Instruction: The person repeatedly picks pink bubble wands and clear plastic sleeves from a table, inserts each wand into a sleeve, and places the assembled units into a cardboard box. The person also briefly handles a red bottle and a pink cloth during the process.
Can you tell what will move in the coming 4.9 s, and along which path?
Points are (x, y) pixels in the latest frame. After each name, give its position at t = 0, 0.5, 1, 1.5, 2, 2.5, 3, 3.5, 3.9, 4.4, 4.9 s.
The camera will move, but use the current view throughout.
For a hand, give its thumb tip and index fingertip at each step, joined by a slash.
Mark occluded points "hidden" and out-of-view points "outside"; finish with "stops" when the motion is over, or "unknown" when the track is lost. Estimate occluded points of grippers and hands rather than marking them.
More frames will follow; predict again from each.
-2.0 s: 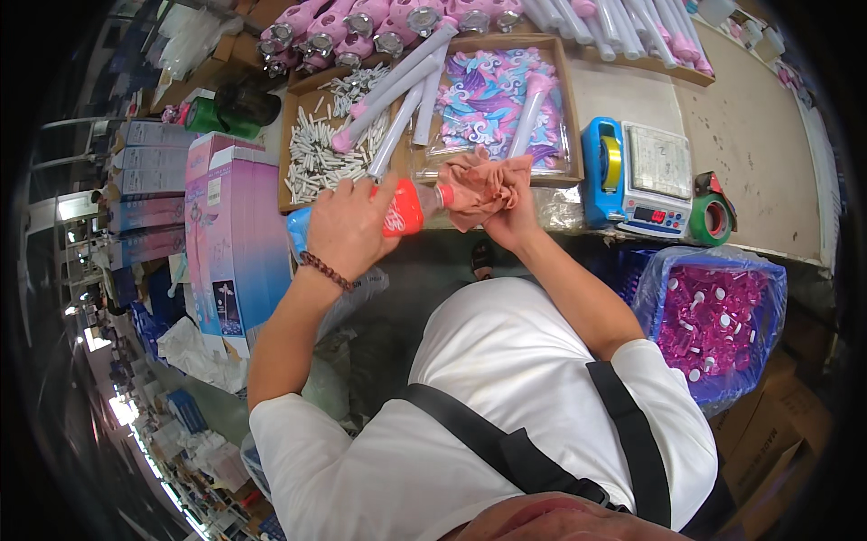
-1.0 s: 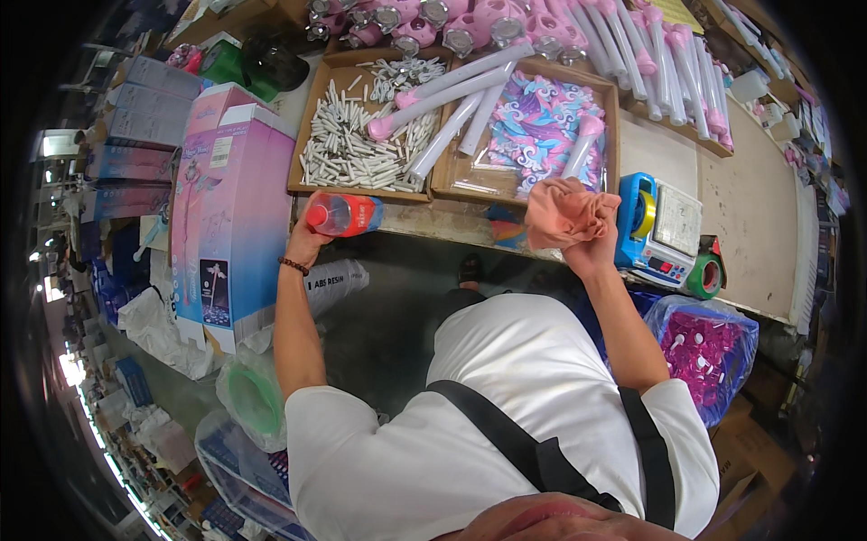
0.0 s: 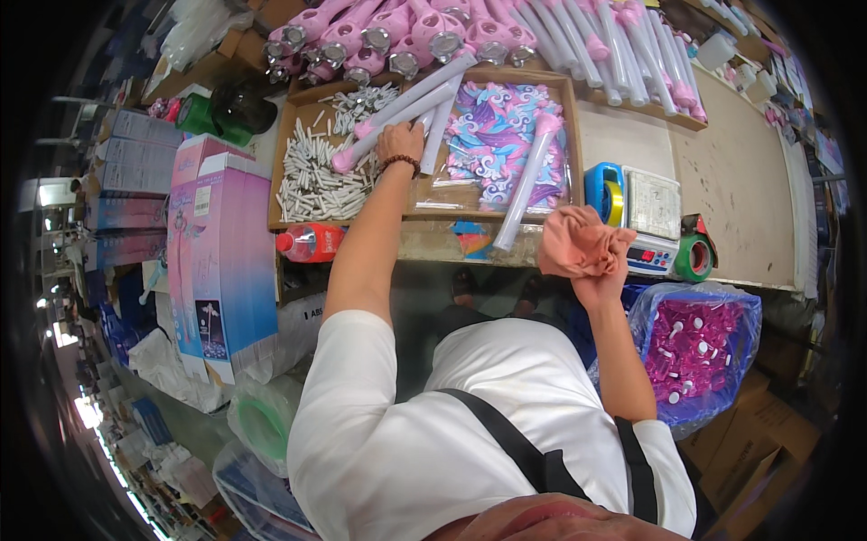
salmon-pink cloth: (584, 243) (602, 258) (603, 229) (601, 277) (580, 198) (586, 188) (582, 173) (555, 210) (573, 207) (551, 246) (616, 255)
white wand tube with pink end: (528, 181) (528, 181) (538, 178) (530, 318) (537, 258) (575, 236) (570, 200) (579, 205) (598, 195) (566, 160) (561, 170)
left hand: (420, 129)/(408, 128) (392, 128)/(390, 125) (528, 196)/(515, 176) (496, 340)/(489, 337) (494, 278)/(490, 255) (542, 279)/(538, 252) (523, 263)/(502, 250) (489, 124)/(517, 117) (507, 124)/(544, 107) (474, 104)/(495, 86) (464, 79)/(468, 83)
right hand: (612, 237)/(599, 222) (633, 255)/(618, 238) (625, 231)/(619, 217) (579, 264)/(569, 242) (604, 183)/(567, 173) (606, 165)/(570, 165) (592, 155)/(547, 174) (545, 207)/(516, 212) (543, 242)/(530, 226) (536, 280)/(556, 217) (636, 241)/(591, 244)

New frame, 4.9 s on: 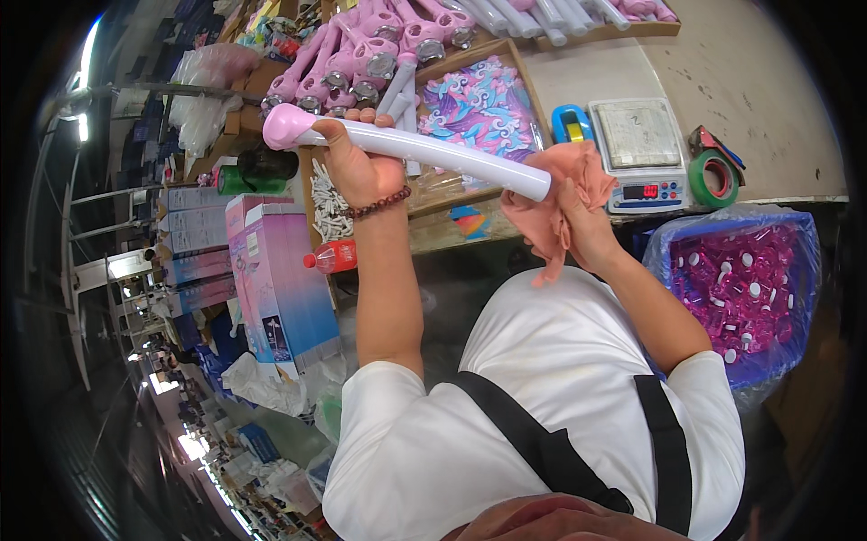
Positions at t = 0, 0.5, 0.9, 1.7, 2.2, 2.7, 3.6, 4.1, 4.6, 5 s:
salmon-pink cloth: (558, 200) (633, 212) (689, 229) (670, 220) (659, 209) (607, 204) (559, 259) (588, 267) (581, 314) (606, 227)
white wand tube with pink end: (417, 149) (588, 83) (580, 28) outside outside stops
white wand tube with pink end: (394, 89) (394, 89) (394, 89) (394, 89) (394, 89) (394, 89) (350, 157) (516, 290) (535, 349) (530, 304)
left hand: (309, 130)/(341, 117) (626, 172)/(609, 145) (595, 77)/(584, 69) outside (559, 67)/(560, 54) (405, 169)/(405, 167) (341, 146)/(333, 132) (499, 266)/(506, 247) (505, 294)/(515, 275) (528, 281)/(525, 271)
right hand: (569, 178)/(534, 197) (629, 182)/(612, 181) (692, 209)/(681, 207) (669, 204)/(666, 203) (677, 203)/(672, 223) (643, 188)/(605, 182) (574, 253)/(559, 272) (552, 289)/(559, 279) (570, 312)/(560, 296) (616, 227)/(600, 213)

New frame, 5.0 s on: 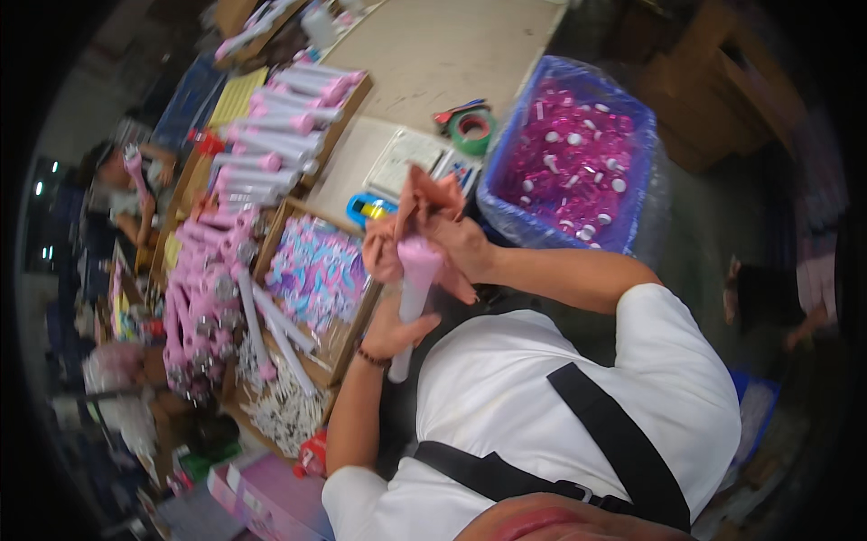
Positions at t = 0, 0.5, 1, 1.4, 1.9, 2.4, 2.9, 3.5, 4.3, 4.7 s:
salmon-pink cloth: (417, 223) (382, 165) (400, 266) (415, 261) (473, 214) (445, 195) (405, 215) (436, 201) stops
white wand tube with pink end: (412, 300) (403, 233) (394, 218) (373, 270) (404, 257) (346, 228) (267, 248) (283, 187) (256, 171) (259, 154)
left hand: (432, 317)/(424, 315) (426, 308)/(409, 296) (426, 307)/(409, 286) (347, 240)/(354, 235) (322, 246)/(339, 249) (353, 206)/(356, 207) (243, 235)/(244, 231) (270, 188)/(279, 170) (296, 172)/(285, 158) (288, 160)/(280, 145)
right hand: (421, 215)/(407, 222) (382, 178)/(368, 186) (371, 276)/(373, 260) (414, 309)/(413, 296) (478, 227)/(474, 227) (447, 180)/(434, 185) (417, 175)/(394, 190) (445, 167)/(425, 181) stops

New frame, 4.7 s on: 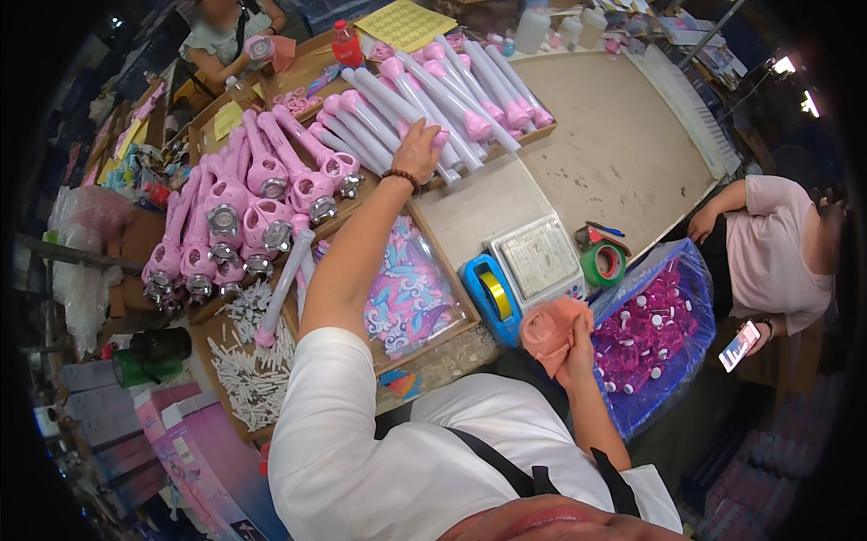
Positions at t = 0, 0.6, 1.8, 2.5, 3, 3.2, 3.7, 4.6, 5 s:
salmon-pink cloth: (553, 331) (525, 324) (430, 409) (410, 389) (430, 387) (441, 393) (422, 379) (505, 386) (509, 387)
white wand tube with pink end: (283, 288) (283, 288) (283, 288) (283, 288) (283, 288) (283, 288) (283, 288) (285, 266) (279, 270)
left hand: (434, 149)/(436, 126) (452, 257)/(454, 245) (416, 395)/(434, 392) (381, 381)/(396, 363) (401, 386)/(419, 365) (419, 371)/(435, 345) (401, 376)/(415, 349) (268, 275)/(282, 263) (270, 278)/(279, 270)
right hand: (583, 314)/(557, 304) (565, 309)/(526, 295) (503, 372)/(437, 346) (458, 361)/(434, 354) (516, 356)/(448, 342) (515, 402)/(428, 358) (472, 346)/(428, 337) (557, 369)/(522, 354) (565, 367)/(529, 356)

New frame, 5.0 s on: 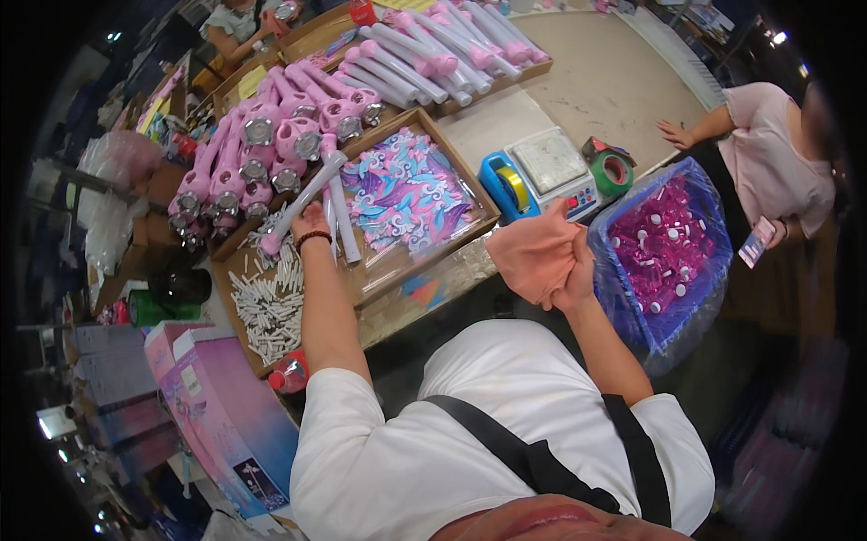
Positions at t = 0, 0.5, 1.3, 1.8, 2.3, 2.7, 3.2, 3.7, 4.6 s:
salmon-pink cloth: (535, 257) (545, 242) (560, 225) (551, 287) (567, 215) (564, 154) (544, 127) (520, 163) (536, 180)
white wand tube with pink end: (303, 200) (302, 206) (497, 263) (513, 321) (539, 273) (528, 276) (526, 241) (484, 302) (532, 254)
left hand: (295, 210)/(303, 204) (293, 196)/(310, 190) (485, 287)/(479, 267) (507, 337)/(509, 330) (535, 305)/(524, 282) (531, 308)/(546, 295) (256, 404)/(243, 385) (482, 331)/(512, 291) (518, 301)/(504, 265)
right hand: (587, 228)/(550, 222) (601, 222)/(563, 213) (598, 212)/(554, 204) (564, 277)/(547, 272) (578, 223)/(571, 210) (601, 154)/(583, 139) (575, 126)/(551, 101) (551, 156)/(545, 132) (544, 179)/(541, 181)

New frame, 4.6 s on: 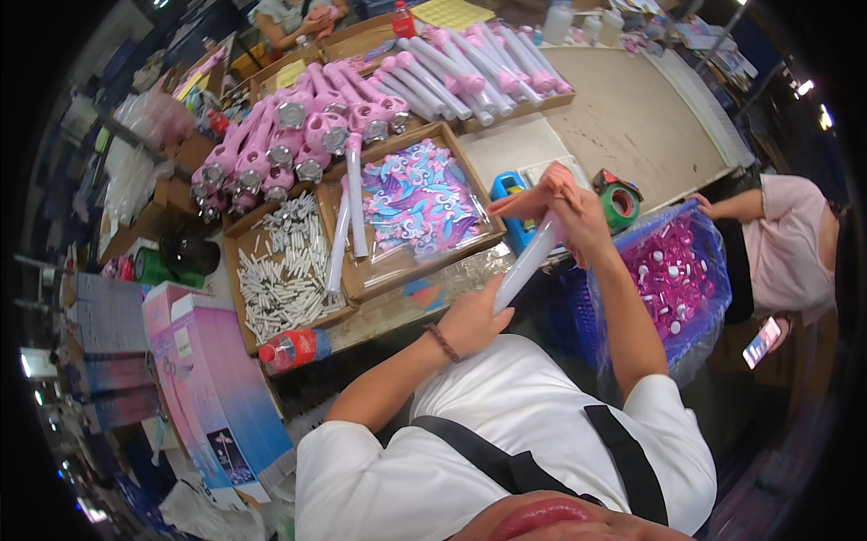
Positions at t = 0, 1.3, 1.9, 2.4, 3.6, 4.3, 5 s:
salmon-pink cloth: (542, 197) (601, 187) (635, 299) (720, 100) (711, 221) (712, 363) (760, 338)
white wand tube with pink end: (528, 264) (550, 253) (563, 318) (532, 276) (511, 267) (517, 267) (520, 264)
left hand: (511, 309)/(502, 274) (509, 309)/(497, 281) (509, 343)/(516, 317) (491, 327)/(489, 313) (476, 316)/(470, 306) (482, 315)/(477, 305) (483, 311)/(479, 298)
right hand: (548, 197)/(546, 199) (620, 180)/(604, 191) (658, 301)/(641, 296) (715, 74)/(720, 77) (733, 181)/(726, 186) (738, 342)/(732, 346) (788, 330)/(781, 335)

